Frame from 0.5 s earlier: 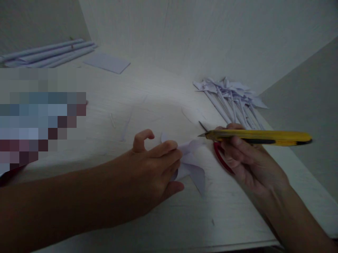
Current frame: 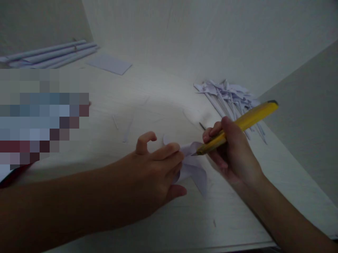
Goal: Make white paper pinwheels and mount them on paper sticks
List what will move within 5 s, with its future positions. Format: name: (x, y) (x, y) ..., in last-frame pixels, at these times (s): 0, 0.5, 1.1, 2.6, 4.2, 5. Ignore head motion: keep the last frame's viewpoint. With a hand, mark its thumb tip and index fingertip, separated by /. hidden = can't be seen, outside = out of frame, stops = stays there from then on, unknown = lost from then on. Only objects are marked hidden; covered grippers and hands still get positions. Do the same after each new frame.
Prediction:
yellow utility knife: (239, 127) (226, 135) (227, 135) stops
right hand: (222, 116)/(213, 138) (206, 129)/(200, 148) (205, 129)/(198, 148) (200, 133)/(198, 149) stops

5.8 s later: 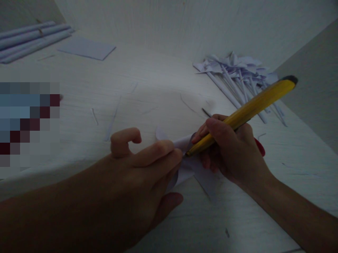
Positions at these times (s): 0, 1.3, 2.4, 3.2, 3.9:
yellow utility knife: (243, 115) (279, 169) (267, 174) (266, 178) (266, 190)
left hand: (170, 185)/(182, 168) (181, 182)/(182, 169) (178, 181)/(182, 169) (179, 178)/(180, 169) (183, 189)/(179, 174)
right hand: (201, 118)/(201, 140) (218, 144)/(221, 141) (198, 159)/(196, 159) (195, 161)/(194, 159) (198, 168)/(196, 163)

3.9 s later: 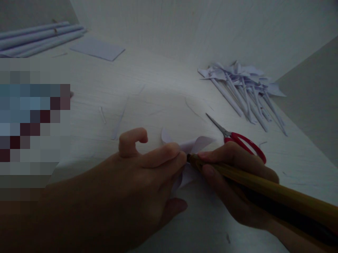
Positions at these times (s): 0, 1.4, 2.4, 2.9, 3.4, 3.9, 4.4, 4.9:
yellow utility knife: (269, 196) (279, 179) (267, 159) (266, 157) (266, 155) stops
left hand: (187, 191)/(182, 176) (185, 196)/(183, 174) (183, 190)/(182, 171) (180, 192)/(183, 169) (186, 188)/(182, 173) (183, 188)/(182, 172) (187, 187)/(182, 174) (183, 192)/(183, 172)
right hand: (202, 172)/(200, 167) (212, 158)/(217, 163) (205, 153)/(205, 152) (206, 149)/(206, 151) (206, 149)/(206, 151) (205, 150)/(205, 150) (208, 148)/(207, 149) (205, 151)/(205, 150)

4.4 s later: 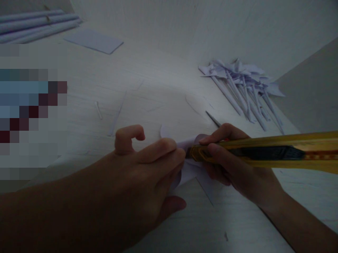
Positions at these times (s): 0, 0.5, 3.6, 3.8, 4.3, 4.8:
white paper pinwheel: (187, 162) (188, 162) hidden (190, 166) stops
yellow utility knife: (269, 152) (269, 153) (166, 96) stops

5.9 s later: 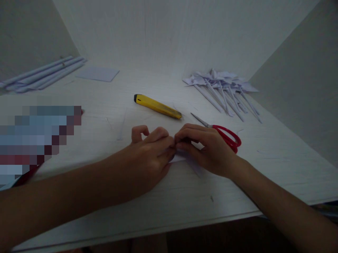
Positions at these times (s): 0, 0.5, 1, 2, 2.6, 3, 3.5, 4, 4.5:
white paper pinwheel: (181, 155) (182, 153) (176, 151) (179, 152) (179, 144) (179, 138) (183, 125) stops
left hand: (172, 155)/(175, 154) (169, 148)/(177, 148) (158, 147)/(163, 117) (176, 146)/(172, 151) (174, 145)/(167, 150) (174, 142)/(163, 150) (183, 132)/(182, 135) (185, 130)/(185, 128) (182, 130)/(181, 127)
right hand: (179, 144)/(176, 147) (180, 143)/(178, 145) (186, 148)/(183, 151) (188, 151)/(183, 152) (186, 155)/(183, 156) (181, 154)/(180, 156) (188, 140)/(185, 147) (190, 138)/(188, 146) (186, 135)/(190, 140)

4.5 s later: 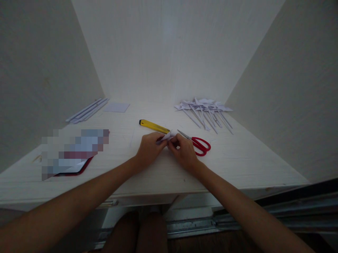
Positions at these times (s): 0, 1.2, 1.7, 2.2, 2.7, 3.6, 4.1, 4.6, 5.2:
white paper pinwheel: (169, 136) (173, 136) (177, 138) (176, 140) (176, 140) (169, 132) (169, 133) (160, 126) (145, 96)
thin wooden toothpick: hidden hidden hidden (176, 129) (177, 128) hidden hidden hidden (143, 97)
left hand: (167, 140)/(167, 139) (166, 141)/(168, 138) (168, 142)/(170, 138) (166, 145)/(170, 140) (167, 146)/(171, 141) (168, 134)/(168, 133) (168, 137)/(170, 136) (160, 129)/(162, 131) (94, 106)/(95, 109)
right hand: (170, 143)/(171, 146) (168, 143)/(171, 143) (172, 143)/(173, 144) (169, 143)/(171, 141) (168, 143)/(172, 141) (173, 137)/(169, 137) (171, 138)/(167, 138) (164, 131)/(160, 130) (146, 98)/(148, 97)

